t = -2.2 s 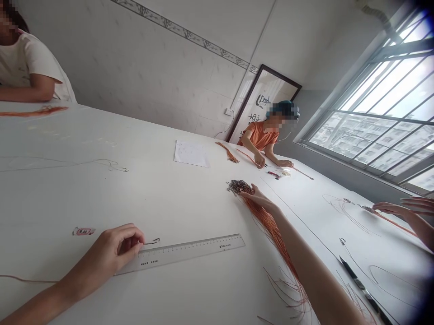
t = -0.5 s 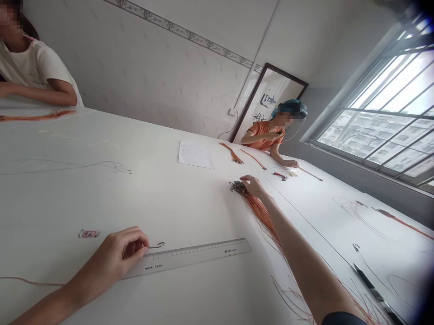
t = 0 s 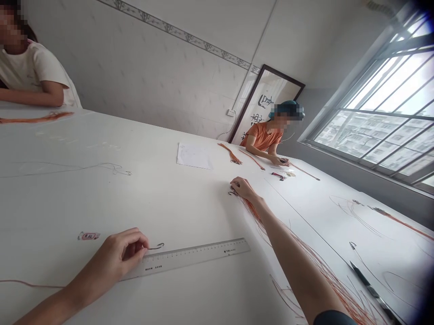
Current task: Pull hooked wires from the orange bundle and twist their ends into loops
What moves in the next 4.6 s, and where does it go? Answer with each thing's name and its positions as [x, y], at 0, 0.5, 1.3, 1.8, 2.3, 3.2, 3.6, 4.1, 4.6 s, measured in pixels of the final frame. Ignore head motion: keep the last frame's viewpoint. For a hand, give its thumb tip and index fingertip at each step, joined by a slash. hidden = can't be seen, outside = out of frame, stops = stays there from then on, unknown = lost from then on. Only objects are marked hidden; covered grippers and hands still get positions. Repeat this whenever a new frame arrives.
orange wire with metal hook: [46, 286] [46, 287] [44, 287] [45, 287] [44, 287] outside outside outside outside
left hand: [148, 249]/[145, 257] [149, 249]/[145, 257] [149, 248]/[145, 257] [148, 248]/[145, 257] [149, 249]/[145, 257] [144, 242]/[147, 248] [131, 252]/[133, 254] [124, 256]/[128, 258] [122, 259]/[125, 262]
right hand: [232, 185]/[231, 187] [235, 195]/[239, 179] [237, 186]/[236, 181] [246, 183]/[249, 178] [245, 197]/[251, 202] [159, 240]/[158, 243] [148, 242]/[148, 246] [149, 249]/[145, 248] [153, 248]/[148, 250]

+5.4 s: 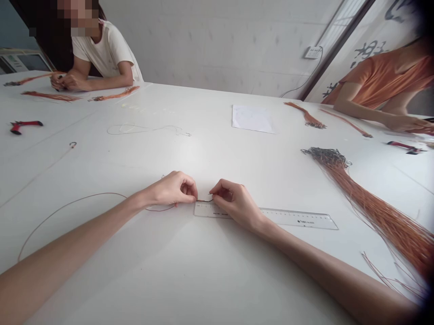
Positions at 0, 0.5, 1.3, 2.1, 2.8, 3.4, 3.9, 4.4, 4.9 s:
orange wire with metal hook: [100, 193] [96, 194] [97, 195] [97, 198] [129, 197] [137, 195] stops
left hand: [193, 200]/[196, 203] [194, 201]/[196, 203] [194, 201]/[195, 203] [199, 200]/[200, 203] [211, 209]/[217, 216] [213, 213]/[221, 227] [212, 215]/[218, 228] stops
right hand: [217, 198]/[213, 199] [216, 197]/[213, 198] [216, 197]/[212, 198] [218, 191]/[214, 194] [232, 212]/[230, 215] [235, 216]/[233, 221] [234, 218]/[235, 224] stops

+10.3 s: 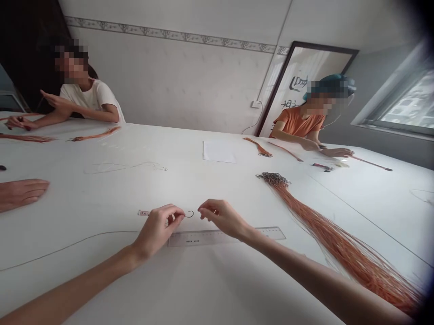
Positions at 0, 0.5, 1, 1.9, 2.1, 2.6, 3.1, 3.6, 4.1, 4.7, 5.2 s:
orange wire with metal hook: [85, 238] [78, 234] [79, 235] [80, 234] [79, 234] [78, 235] [88, 233] [104, 226] [113, 223] stops
left hand: [184, 214]/[186, 221] [172, 228]/[177, 233] [170, 230]/[173, 237] [167, 233]/[173, 237] [167, 233]/[173, 237] [168, 232]/[173, 236] [168, 232]/[172, 237] [167, 234]/[172, 241] [168, 241]/[172, 250] [168, 242]/[172, 252] [169, 242]/[169, 252]
right hand: [202, 210]/[199, 215] [187, 227]/[188, 233] [189, 228]/[189, 235] [188, 228]/[188, 235] [188, 228]/[188, 235] [188, 227]/[188, 235] [190, 227]/[191, 232] [186, 237]/[183, 241] [186, 242]/[181, 246] stops

